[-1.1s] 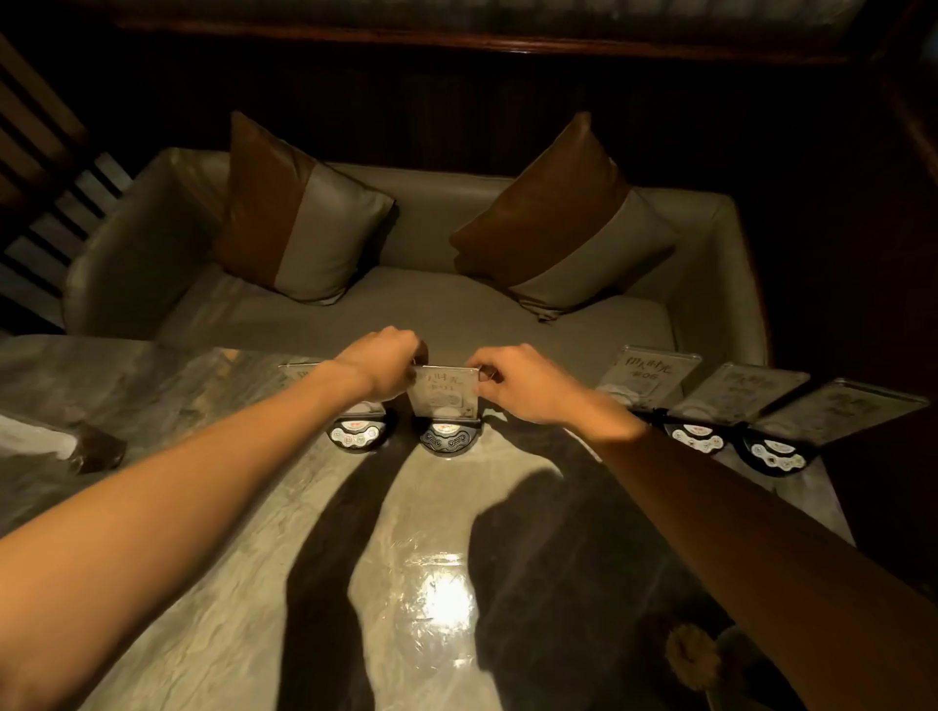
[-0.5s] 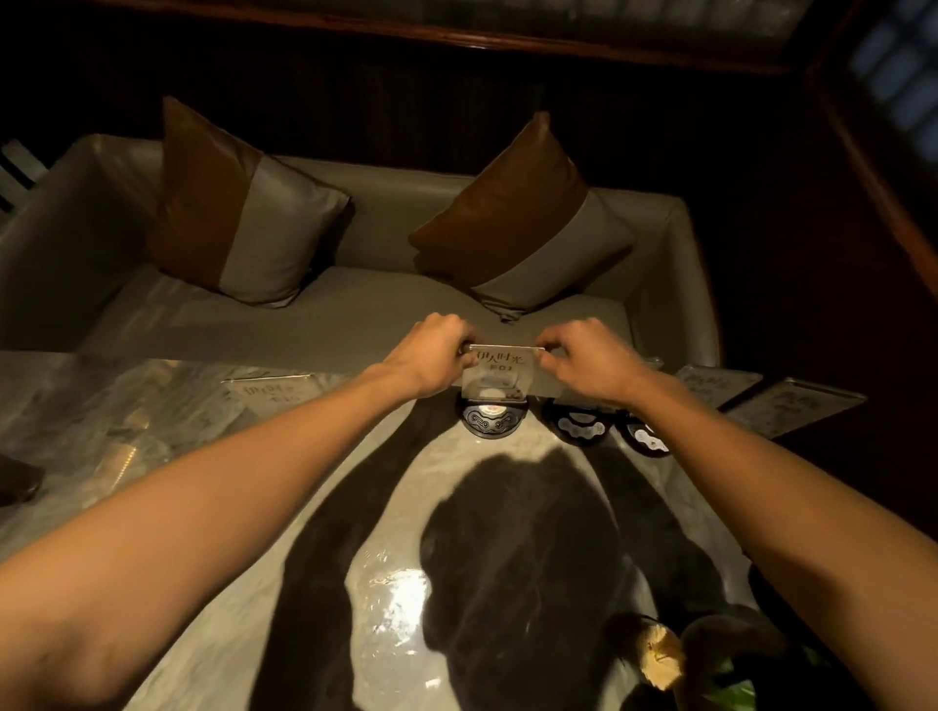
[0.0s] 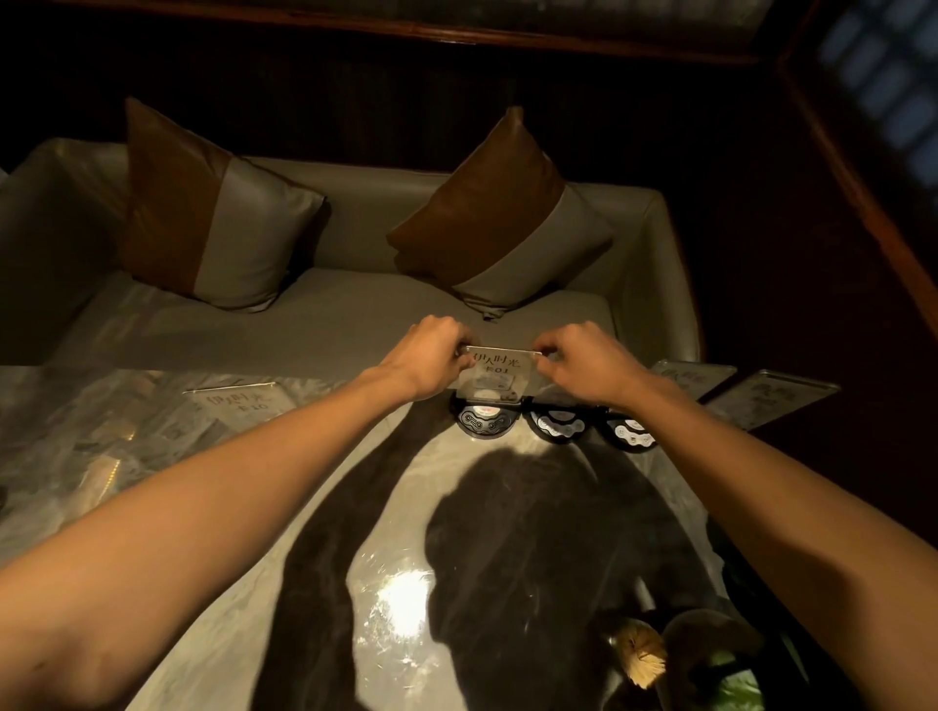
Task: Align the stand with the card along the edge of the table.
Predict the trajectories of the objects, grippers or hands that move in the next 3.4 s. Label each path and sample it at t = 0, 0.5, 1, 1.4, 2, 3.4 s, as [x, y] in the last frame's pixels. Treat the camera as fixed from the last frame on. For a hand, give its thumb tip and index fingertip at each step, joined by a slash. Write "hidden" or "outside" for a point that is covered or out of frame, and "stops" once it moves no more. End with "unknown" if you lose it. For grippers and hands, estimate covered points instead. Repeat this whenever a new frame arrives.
clear card stand with black base and white buttons: [249, 406] [249, 406] [101, 466] [147, 414] [299, 385] [375, 439]
left hand: [472, 360]/[477, 352] [387, 369]/[392, 332] [209, 414]/[220, 396] [279, 365]/[280, 362] [369, 351]/[373, 347] [436, 378]/[438, 328]
right hand: [536, 359]/[529, 359] [476, 346]/[481, 315] [276, 402]/[264, 379] [340, 358]/[337, 357] [431, 351]/[425, 347] [517, 396]/[522, 359]

